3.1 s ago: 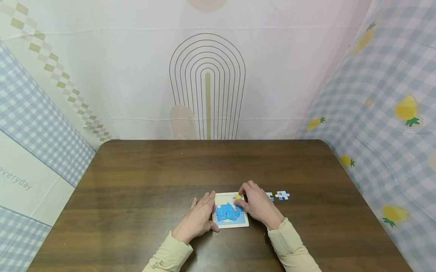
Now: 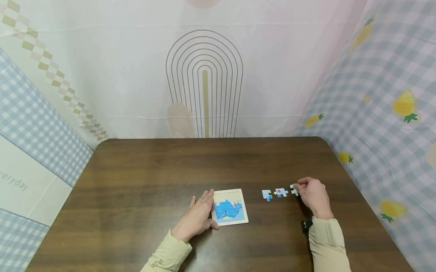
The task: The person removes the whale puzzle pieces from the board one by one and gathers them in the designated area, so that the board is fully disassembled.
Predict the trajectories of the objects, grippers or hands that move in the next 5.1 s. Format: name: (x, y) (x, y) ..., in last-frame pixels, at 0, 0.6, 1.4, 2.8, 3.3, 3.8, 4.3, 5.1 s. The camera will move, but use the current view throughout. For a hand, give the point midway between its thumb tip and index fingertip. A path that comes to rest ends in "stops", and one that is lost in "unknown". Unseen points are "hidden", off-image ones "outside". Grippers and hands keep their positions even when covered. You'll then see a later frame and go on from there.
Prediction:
right hand: (298, 184) (294, 186) (294, 188) (279, 181) (254, 188) (235, 193) (228, 196) (223, 203)

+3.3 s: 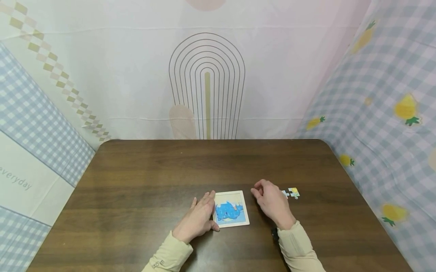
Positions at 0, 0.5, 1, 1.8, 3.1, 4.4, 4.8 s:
right hand: (255, 189) (236, 194) (229, 198) (224, 205) (222, 209) stops

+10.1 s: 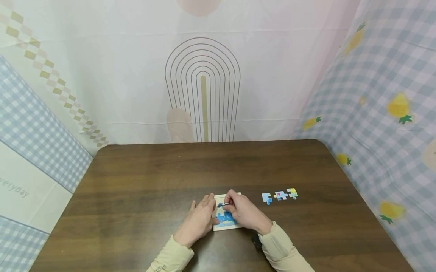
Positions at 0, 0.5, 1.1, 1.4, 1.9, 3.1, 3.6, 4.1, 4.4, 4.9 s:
blue whale-head puzzle edge piece: (222, 206) (238, 195) (263, 197) (272, 204) (271, 210) stops
right hand: (226, 205) (241, 196) (266, 195) (273, 202) (275, 210) (274, 210) (274, 211) (274, 212) (274, 210) (268, 204)

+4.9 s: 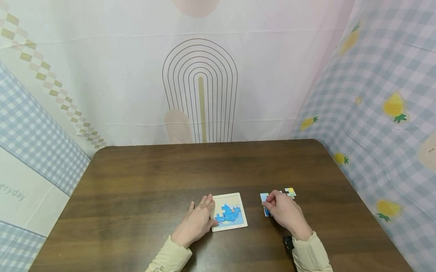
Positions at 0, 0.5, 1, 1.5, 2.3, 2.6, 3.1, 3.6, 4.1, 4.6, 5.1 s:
right hand: (267, 203) (252, 202) (241, 197) (229, 204) (229, 211) stops

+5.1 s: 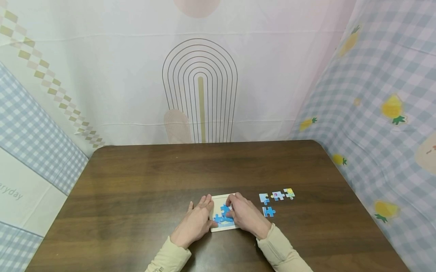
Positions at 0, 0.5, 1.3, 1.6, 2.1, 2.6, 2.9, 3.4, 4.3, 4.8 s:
blue whale-body puzzle piece: (226, 210) (226, 210) (226, 210) (226, 210) (226, 209) (226, 209) (226, 210) (229, 208) (285, 208) (283, 209)
right hand: (228, 211) (229, 210) (228, 210) (228, 210) (228, 210) (228, 211) (229, 211) (231, 208) (286, 205) (284, 208)

